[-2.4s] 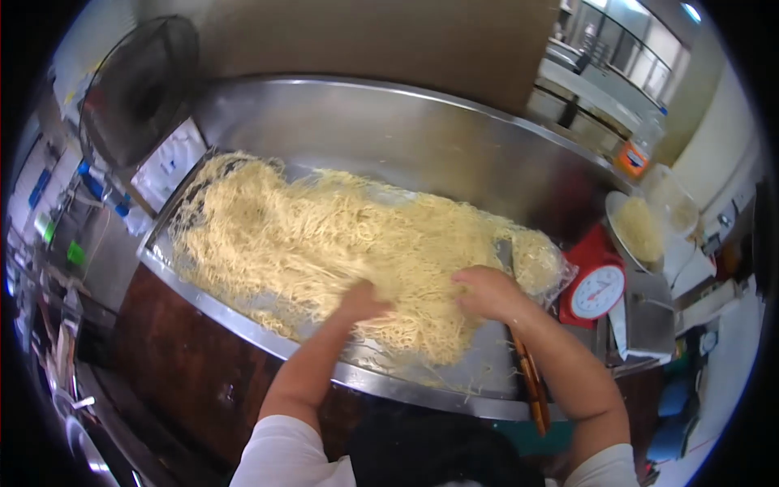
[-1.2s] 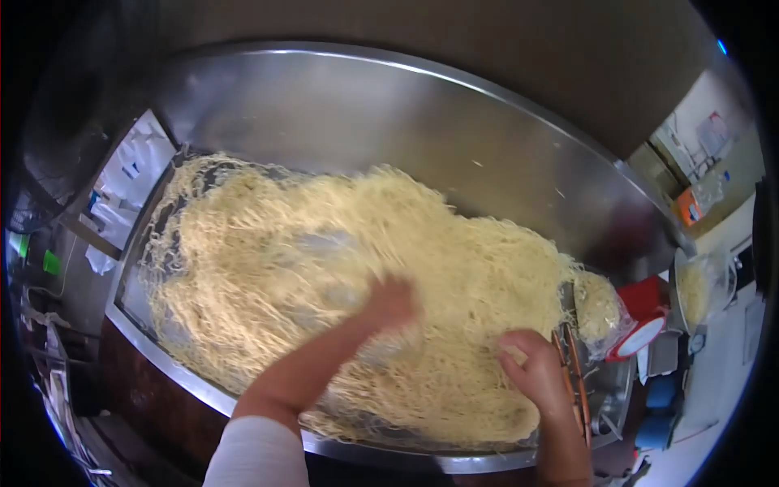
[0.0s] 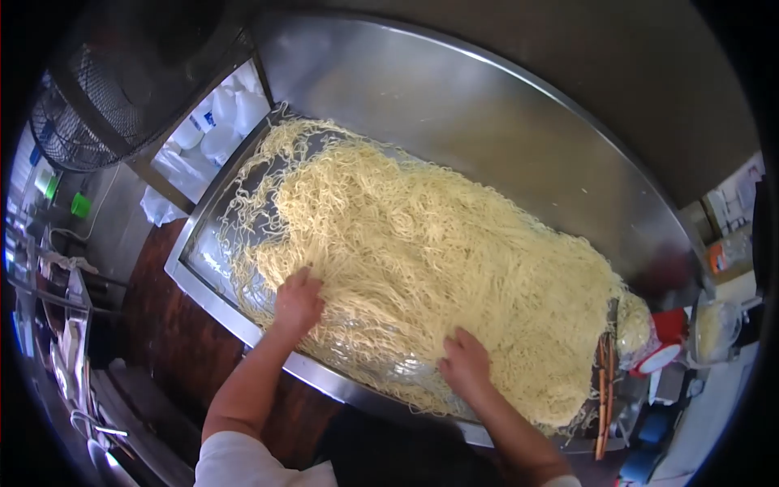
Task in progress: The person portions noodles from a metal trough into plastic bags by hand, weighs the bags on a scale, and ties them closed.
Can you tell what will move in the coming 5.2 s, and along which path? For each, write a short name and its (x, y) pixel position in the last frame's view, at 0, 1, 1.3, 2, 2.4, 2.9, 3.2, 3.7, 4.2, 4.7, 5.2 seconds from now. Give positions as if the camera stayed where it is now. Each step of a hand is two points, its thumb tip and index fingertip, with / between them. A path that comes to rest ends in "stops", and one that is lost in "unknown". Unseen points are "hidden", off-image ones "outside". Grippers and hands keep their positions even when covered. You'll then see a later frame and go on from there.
small handful of noodles: hidden (375, 326) (445, 342) (588, 362) (643, 374) hidden hidden hidden hidden hidden hidden
left hand: (322, 302)/(318, 284) (350, 336)/(401, 336) (424, 358)/(471, 343) (408, 307)/(390, 318) (335, 266)/(335, 233) (561, 324)/(557, 280) (681, 341)/(673, 327) (738, 325)/(736, 312) (730, 322)/(732, 316) (728, 310)/(737, 289) (725, 319)/(726, 302)
right hand: (443, 362)/(448, 344) (407, 304)/(387, 282) (436, 351)/(428, 320) (577, 369)/(584, 357) (639, 373)/(638, 370) unknown

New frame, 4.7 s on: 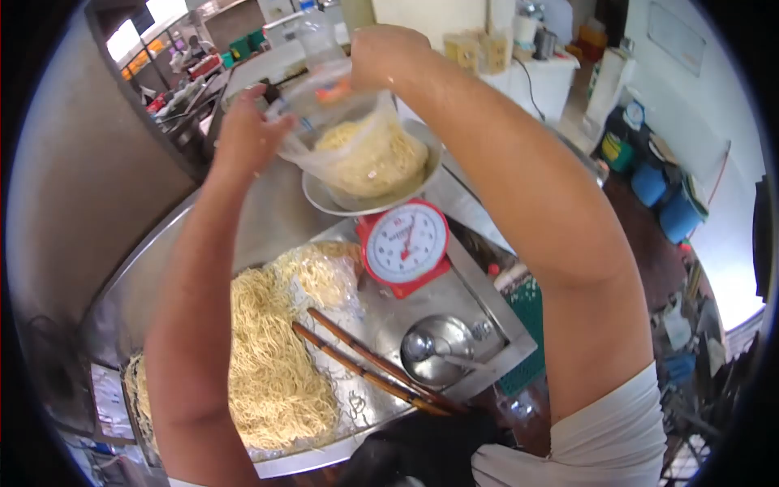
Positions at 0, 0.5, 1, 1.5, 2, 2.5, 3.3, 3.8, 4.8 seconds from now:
clear plastic bag of noodles: (363, 149) (365, 153) (355, 140) (260, 383) (322, 432) (352, 400) (317, 423) (344, 430) (339, 432)
left hand: (288, 119)/(263, 93) (293, 136)/(276, 126) (246, 98)/(255, 87) (151, 404)/(142, 368) (242, 471)/(233, 451) (310, 441)/(296, 429) (313, 437)/(294, 419) (304, 431)/(296, 416) (295, 438)/(293, 426)
right hand: (358, 79)/(369, 66) (388, 101)/(405, 94) (351, 32)/(348, 33) (267, 319)/(265, 307) (335, 455)/(301, 412) (327, 417)/(325, 412) (258, 433)/(265, 444) (317, 455)/(333, 447) (305, 430)/(310, 436)

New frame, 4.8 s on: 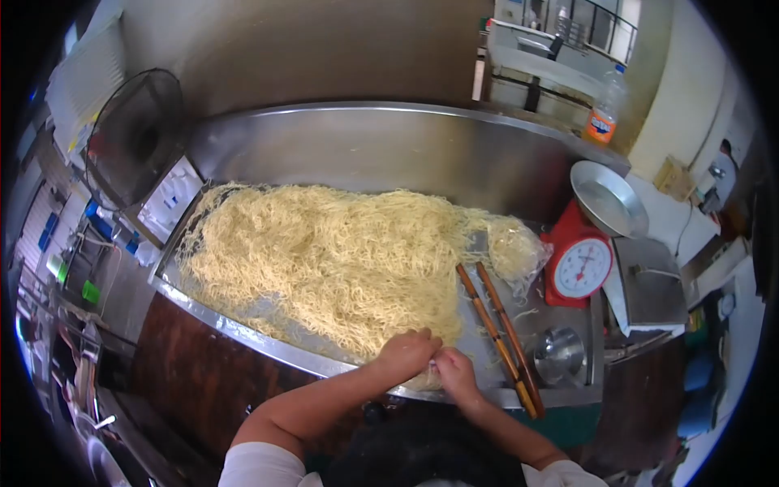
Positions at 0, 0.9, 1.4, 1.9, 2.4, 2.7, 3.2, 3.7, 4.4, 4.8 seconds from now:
clear plastic bag of noodles: (424, 376) (422, 376) (442, 372) (445, 364) (402, 393) outside hidden hidden hidden hidden
left hand: (429, 354)/(435, 342) (419, 364)/(419, 356) (428, 364)/(421, 375) (439, 371)/(438, 346) (353, 436)/(361, 437) outside unknown
right hand: (437, 352)/(430, 361) (427, 367)/(437, 339) (427, 367)/(425, 356) (448, 372)/(449, 369) (394, 414)/(395, 414) (359, 478)/(361, 476) outside (290, 473)/(288, 467) (235, 417)/(239, 411) (217, 416)/(221, 410)

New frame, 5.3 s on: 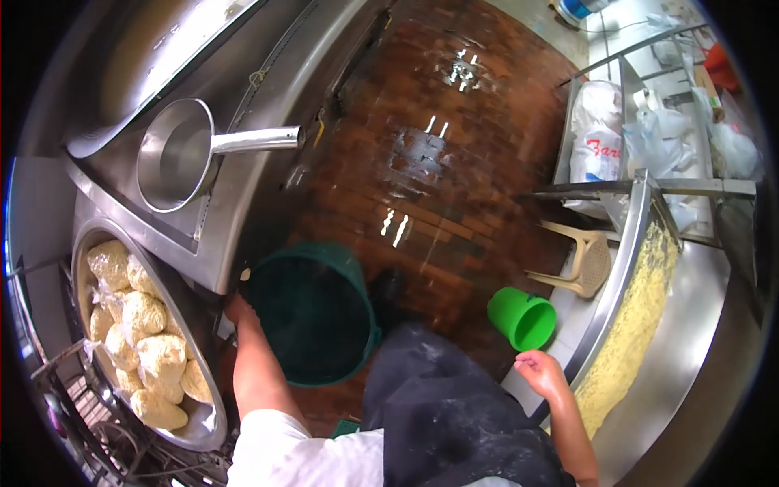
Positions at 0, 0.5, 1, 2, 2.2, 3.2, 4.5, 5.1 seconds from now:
left hand: (233, 287)/(239, 291) (232, 290)/(231, 288) (233, 280)/(235, 282) (230, 280)/(233, 285) (233, 284)/(237, 287) (541, 190)/(533, 180) unknown
right hand: (517, 366)/(520, 361) (520, 365)/(523, 361) (517, 370)/(520, 365) (518, 370)/(520, 367) (520, 367)/(521, 365) (643, 297)/(646, 294) (616, 333)/(613, 332) (689, 219)/(686, 222)

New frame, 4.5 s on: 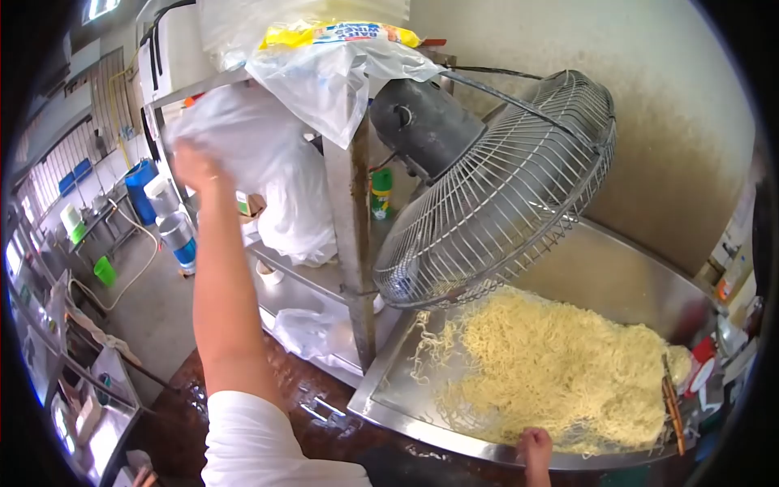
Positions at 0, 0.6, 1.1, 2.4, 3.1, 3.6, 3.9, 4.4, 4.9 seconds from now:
clear plastic bag: (231, 131) (401, 406) (463, 399) (448, 429) (420, 462) (463, 408) (481, 399) (537, 317) (649, 300)
large bunch of noodles: hidden hidden hidden (584, 265) (489, 369) (646, 229) (690, 196) (674, 277) (608, 332)
left hand: (184, 142)/(196, 139) (396, 391)/(404, 377) (458, 433)/(461, 376) (438, 444)/(437, 446) (425, 471)/(421, 470) (448, 417)/(453, 411) (463, 386)/(465, 387) (521, 276)/(521, 275) (631, 319)/(632, 303)
right hand: (525, 436)/(524, 436) (406, 431)/(410, 423) (469, 411)/(468, 407) (592, 243)/(585, 230) (488, 357)/(489, 333) (663, 207)/(659, 184) unknown

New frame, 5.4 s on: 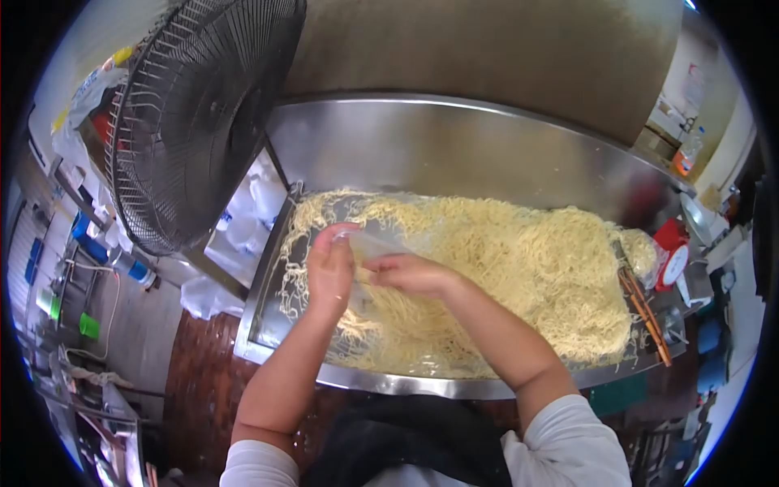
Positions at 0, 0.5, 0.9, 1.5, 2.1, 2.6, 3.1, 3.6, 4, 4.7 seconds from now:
clear plastic bag: (368, 280) (300, 343) (355, 359) (342, 338) (340, 345) (334, 340) (349, 337) (336, 351) (325, 340) (325, 338)
large bunch of noodles: (380, 304) (338, 331) (356, 317) (345, 280) (345, 326) (333, 353) (356, 333) (335, 344) (324, 336) (324, 331)
left hand: (345, 235)/(354, 230) (245, 305)/(255, 284) (384, 332)/(382, 304) (300, 274)/(309, 235) (318, 337)/(317, 305) (312, 309)/(317, 291) (350, 334)/(356, 324) (307, 337)/(301, 334) (300, 340)/(298, 321) (300, 294)/(310, 294)
right hand: (371, 276)/(363, 262) (405, 321)/(399, 309) (357, 324)/(348, 301) (515, 301)/(519, 290) (379, 327)/(378, 283) (332, 356)/(329, 348) (373, 344)/(378, 335) (469, 265)/(478, 275) (360, 342)/(362, 306) (348, 334)/(362, 318)

